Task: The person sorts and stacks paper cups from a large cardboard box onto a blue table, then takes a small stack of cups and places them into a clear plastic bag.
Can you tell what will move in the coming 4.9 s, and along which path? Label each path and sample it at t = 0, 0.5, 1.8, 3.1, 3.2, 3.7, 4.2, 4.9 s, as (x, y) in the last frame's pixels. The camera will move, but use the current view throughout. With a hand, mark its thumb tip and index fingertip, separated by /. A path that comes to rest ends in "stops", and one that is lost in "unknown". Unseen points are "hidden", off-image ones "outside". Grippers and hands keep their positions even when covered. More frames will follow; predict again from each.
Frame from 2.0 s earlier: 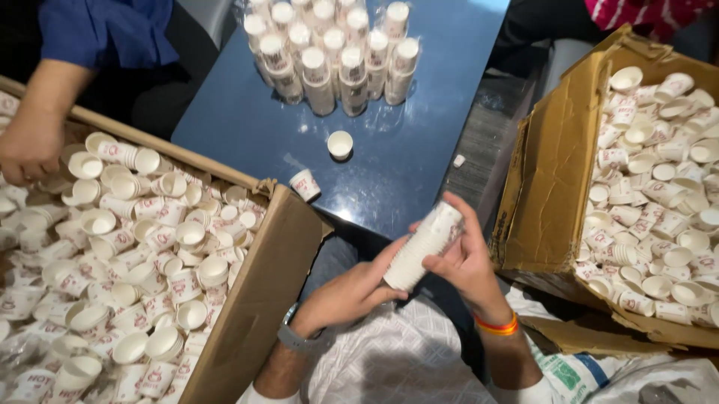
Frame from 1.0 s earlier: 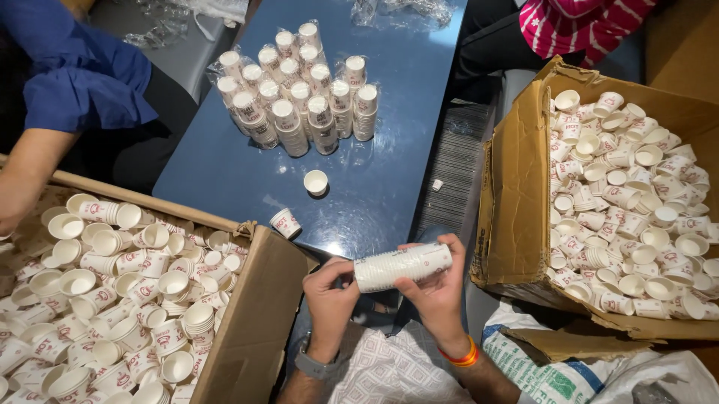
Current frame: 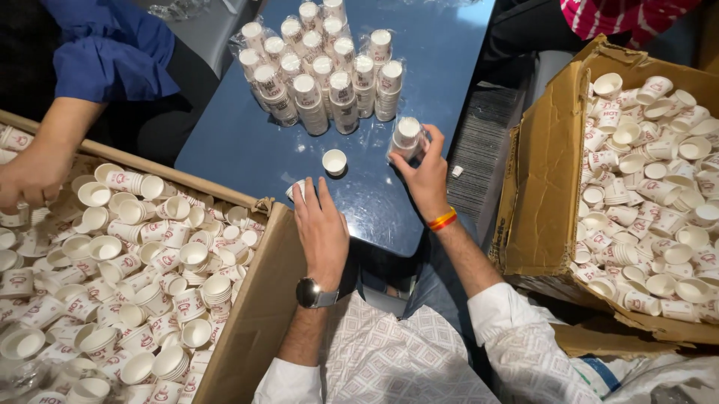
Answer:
plastic-wrapped stack of paper cups: (406, 139) (368, 114) stops
white paper cup stack: (298, 192) (321, 192) (387, 217) stops
white printed paper cup: (334, 163) (334, 163) (334, 163) (320, 200) (314, 200) (344, 204) (378, 208) hidden
white printed paper cup: hidden hidden hidden (597, 250) (593, 250) (598, 229) (575, 217) (398, 213)
left hand: (337, 212)/(320, 180) (344, 204)/(329, 179) (391, 226)/(379, 188) (321, 208)/(321, 181) (315, 208)/(313, 190) (356, 208)/(332, 185) (387, 218)/(390, 199) (396, 239)/(387, 207)
right hand: (390, 155)/(425, 125) (370, 143)/(385, 138) (439, 228)/(444, 221) (572, 261)/(598, 256) (574, 256)/(616, 248) (579, 236)/(614, 236) (558, 227)/(595, 215) (396, 227)/(403, 210)

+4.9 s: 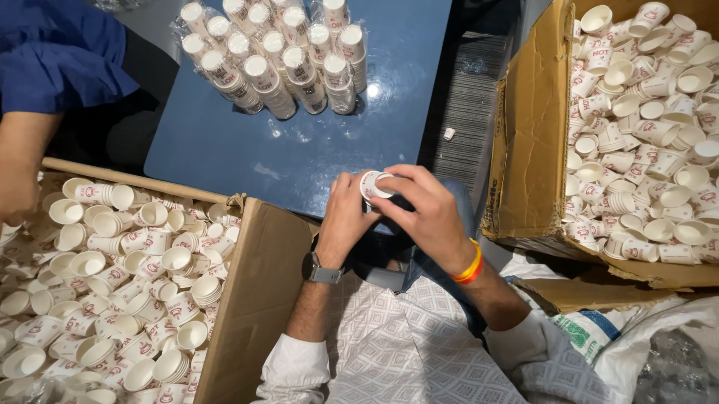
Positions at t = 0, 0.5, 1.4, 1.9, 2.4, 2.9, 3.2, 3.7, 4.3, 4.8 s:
white printed paper cup: hidden hidden hidden (597, 200) (616, 199) (627, 193) (633, 193) (611, 201) (625, 196) (367, 192)
left hand: (383, 210)/(371, 177) (329, 221)/(312, 190) (373, 191)/(354, 153) (375, 192)/(358, 156) (374, 194)/(356, 157) (374, 195)/(356, 158) (372, 195)/(353, 158) (366, 190)/(350, 155) (378, 201)/(360, 163) (378, 207)/(365, 166)
right hand: (377, 200)/(382, 181) (505, 171)/(521, 157) (575, 214)/(575, 200) (576, 200)/(593, 198) (598, 196)/(627, 185) (605, 202)/(652, 187) (605, 200)/(641, 192) (598, 203)/(619, 192) (601, 194)/(639, 186) (365, 200)/(361, 173)

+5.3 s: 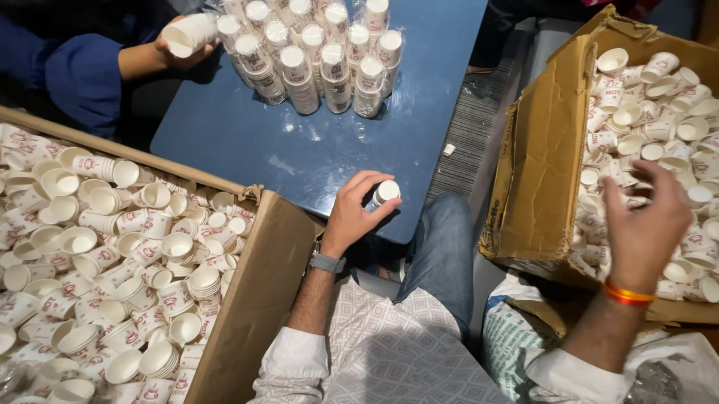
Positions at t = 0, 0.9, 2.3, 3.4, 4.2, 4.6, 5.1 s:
few nested paper cups: hidden (616, 215) (366, 195) hidden hidden hidden hidden
left hand: (401, 206)/(390, 175) (402, 216)/(374, 169) (382, 206)/(362, 179) (370, 217)/(338, 187) (397, 240)/(391, 230) (364, 219)/(355, 211) (370, 211)/(349, 187)
right hand: (587, 192)/(616, 174) (611, 235)/(631, 219) (383, 200)/(390, 173) (571, 259)/(567, 243) (570, 256)/(563, 245) (572, 262)/(573, 258) (556, 220)/(613, 216)

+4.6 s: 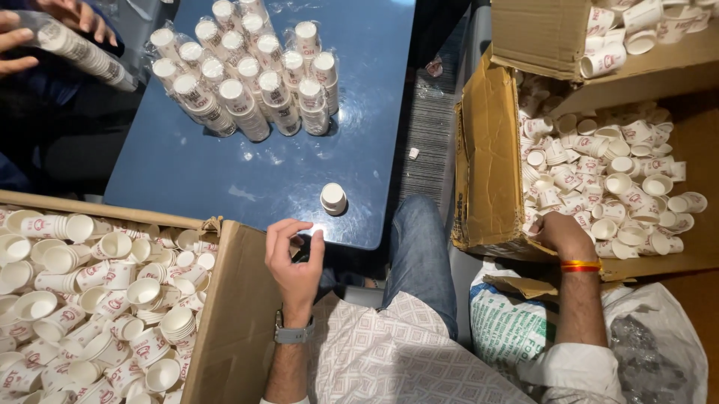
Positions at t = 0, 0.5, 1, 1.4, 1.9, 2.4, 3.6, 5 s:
white printed paper cup: hidden (524, 199) (314, 209) hidden hidden hidden hidden hidden
left hand: (320, 233)/(310, 226) (327, 224)/(302, 203) (333, 214)/(316, 192) (335, 214)/(315, 189) (343, 213)/(321, 187) stops
right hand: (535, 237)/(535, 233) (502, 201)/(549, 190) (314, 220)/(305, 194) (317, 225)/(312, 182) (466, 151)/(502, 110) (521, 72)/(555, 31) (544, 54)/(546, 28) (563, 54)/(586, 39)

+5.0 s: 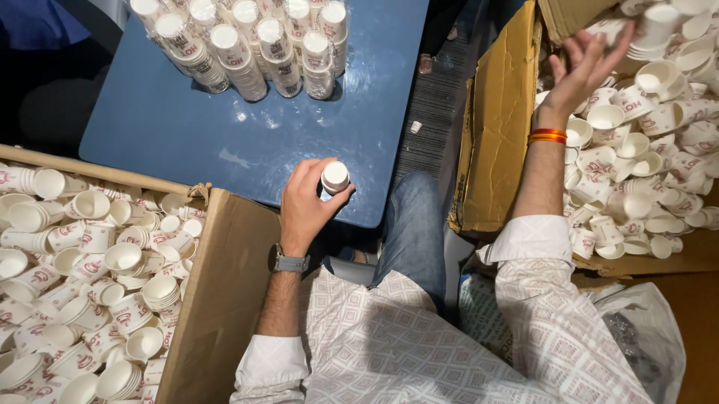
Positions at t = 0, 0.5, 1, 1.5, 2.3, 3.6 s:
right hand: (598, 39)/(623, 25) (630, 54)/(652, 52) (569, 69)/(568, 61) (590, 25)/(610, 24) (643, 144)/(669, 139) (320, 192)/(333, 170)

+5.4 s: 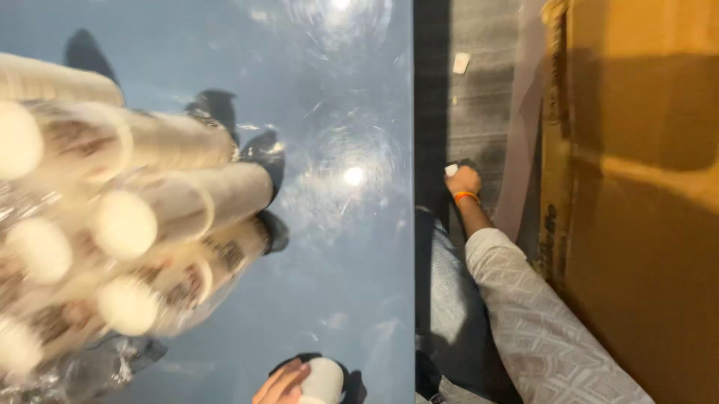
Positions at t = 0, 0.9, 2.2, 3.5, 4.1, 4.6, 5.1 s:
white paper cup stack: hidden outside (462, 392) (456, 393) (462, 391) stops
white printed paper cups: (452, 171) outside hidden hidden hidden hidden hidden
right hand: (444, 174)/(455, 174) outside outside outside outside outside/(552, 382) outside

